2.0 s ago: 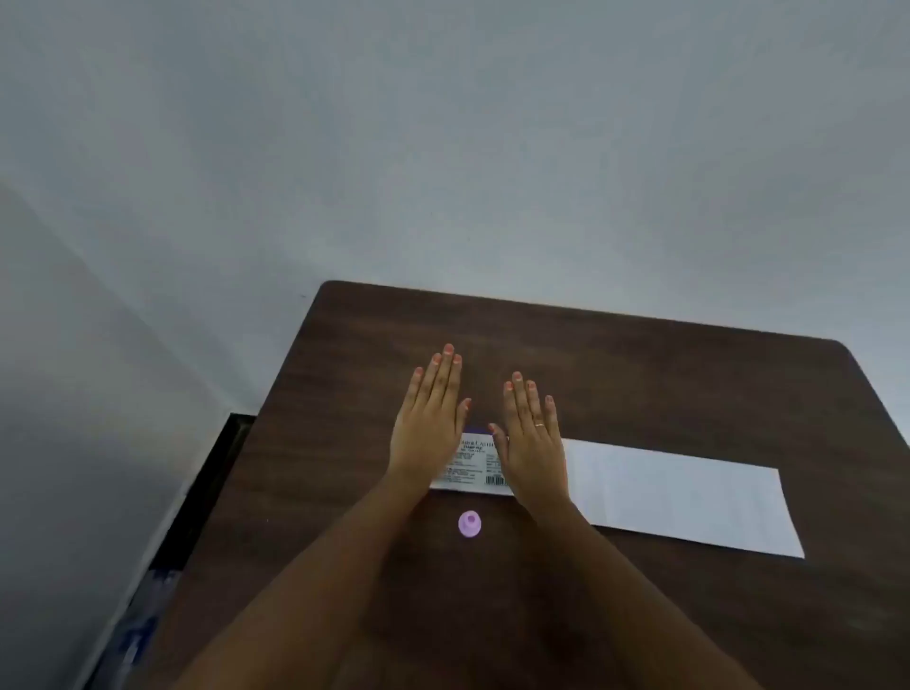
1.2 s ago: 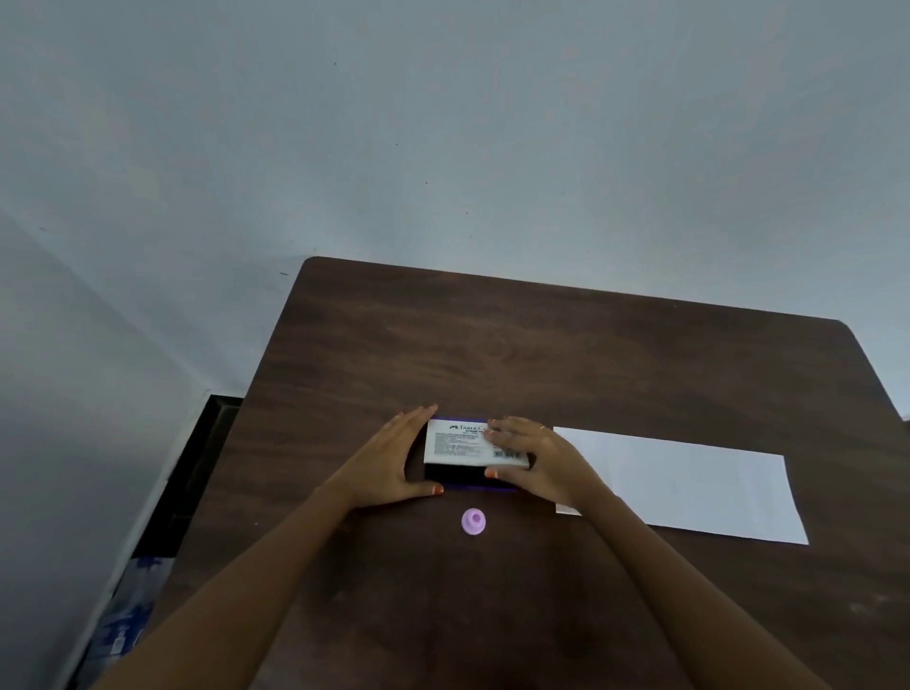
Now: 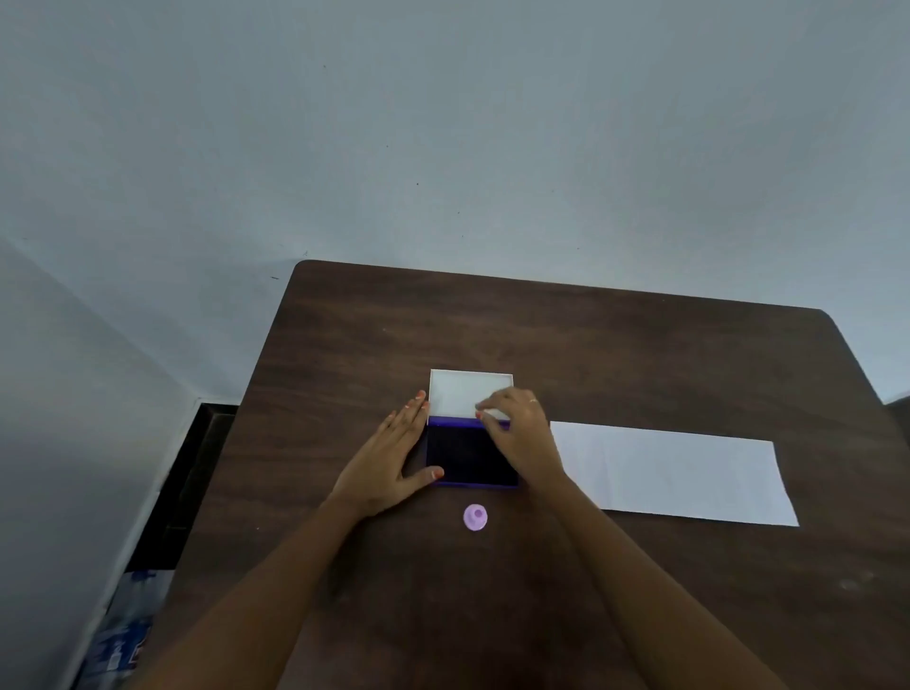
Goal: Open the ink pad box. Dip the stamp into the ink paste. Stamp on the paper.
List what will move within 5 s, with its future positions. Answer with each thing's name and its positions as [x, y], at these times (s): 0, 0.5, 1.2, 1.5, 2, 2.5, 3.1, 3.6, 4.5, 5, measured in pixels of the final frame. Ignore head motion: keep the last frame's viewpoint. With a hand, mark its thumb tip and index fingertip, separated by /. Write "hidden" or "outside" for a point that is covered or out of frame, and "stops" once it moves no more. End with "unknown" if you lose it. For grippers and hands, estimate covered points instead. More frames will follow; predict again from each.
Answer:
small pink stamp: [475, 516] [482, 513] [522, 496] [537, 486] [546, 472] [475, 446] [445, 437] [445, 438] [606, 406] [578, 426]
round stamp cap with yellow smiley: hidden hidden [511, 497] [479, 476] [479, 521] stops
left hand: [442, 465]/[427, 397] [436, 492]/[449, 473] [516, 507]/[513, 474] [485, 483]/[480, 464] [488, 531]/[488, 491] [454, 486]/[420, 424] [455, 480]/[421, 419] [456, 479]/[422, 421] [618, 542]/[616, 495] [639, 536]/[620, 481]
right hand: [482, 411]/[480, 404] [474, 515]/[472, 500] [524, 501]/[519, 492] [537, 497]/[536, 481] [551, 485]/[540, 465] [478, 440]/[479, 430] [441, 436]/[447, 421] [440, 435]/[445, 424] [618, 405]/[606, 402] [574, 422]/[578, 420]

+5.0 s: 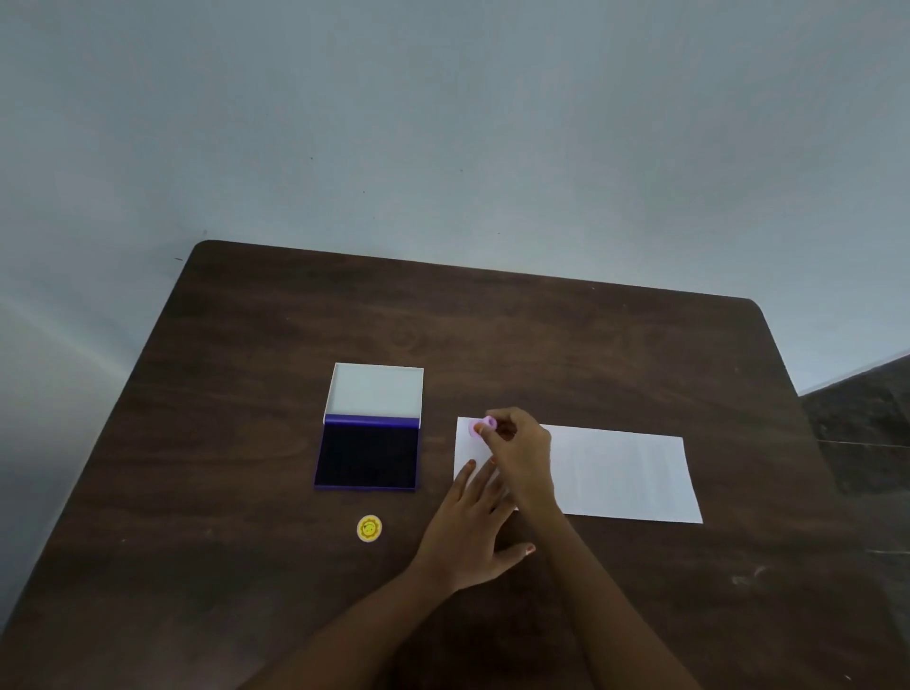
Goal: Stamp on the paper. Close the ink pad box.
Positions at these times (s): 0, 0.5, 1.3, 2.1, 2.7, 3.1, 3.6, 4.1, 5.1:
small pink stamp: [486, 424] [473, 426] [476, 426] [538, 417] [535, 417] [524, 426] [425, 480] [394, 506] [376, 527]
left hand: [536, 538]/[526, 480] [534, 550]/[526, 492] [532, 553]/[523, 488] [534, 547]/[525, 477] [533, 547]/[524, 477] [475, 526]/[473, 481] [384, 538]/[382, 490] [354, 519]/[362, 513] [358, 540]/[370, 518]
right hand: [479, 420]/[486, 417] [464, 426]/[472, 419] [464, 427]/[470, 414] [545, 416]/[531, 415] [543, 415]/[529, 416] [531, 423]/[521, 421] [431, 479]/[427, 467] [401, 510]/[396, 497] [359, 529]/[373, 511]

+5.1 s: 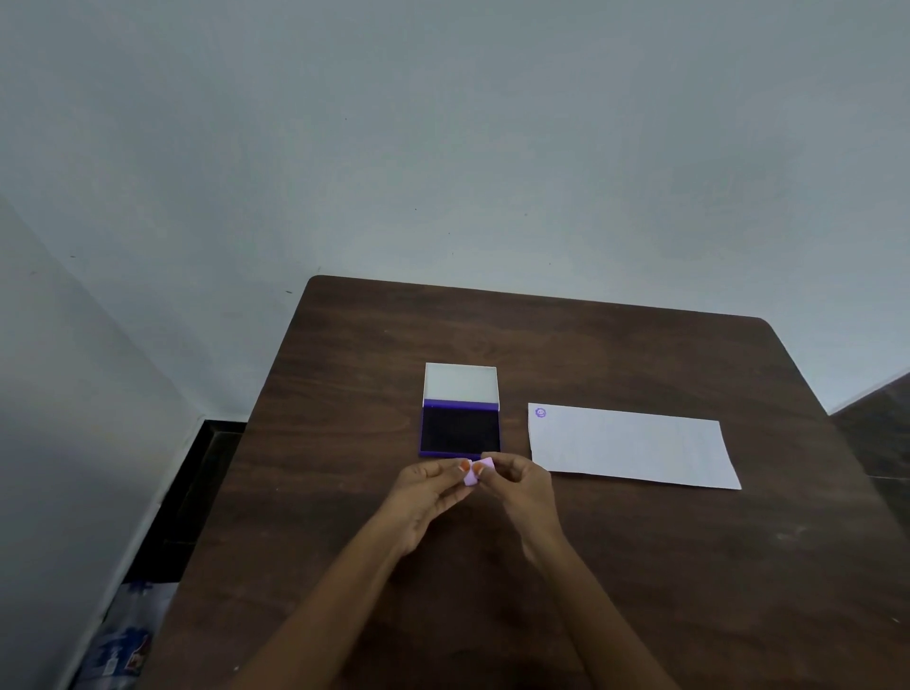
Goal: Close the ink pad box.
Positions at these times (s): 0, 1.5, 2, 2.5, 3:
purple ink pad box with white hinged lid: [461, 408] [462, 412] [462, 406] [462, 422] [461, 427]
small pink stamp: [483, 467] [460, 484] stops
left hand: [472, 475]/[476, 464] [420, 382]/[419, 377] [421, 378]/[415, 366] [433, 423]/[424, 410] [422, 442]/[423, 456]
right hand: [472, 466]/[480, 456] [504, 380]/[497, 382] [505, 359]/[504, 362] [494, 431]/[498, 420] [495, 452]/[494, 448]

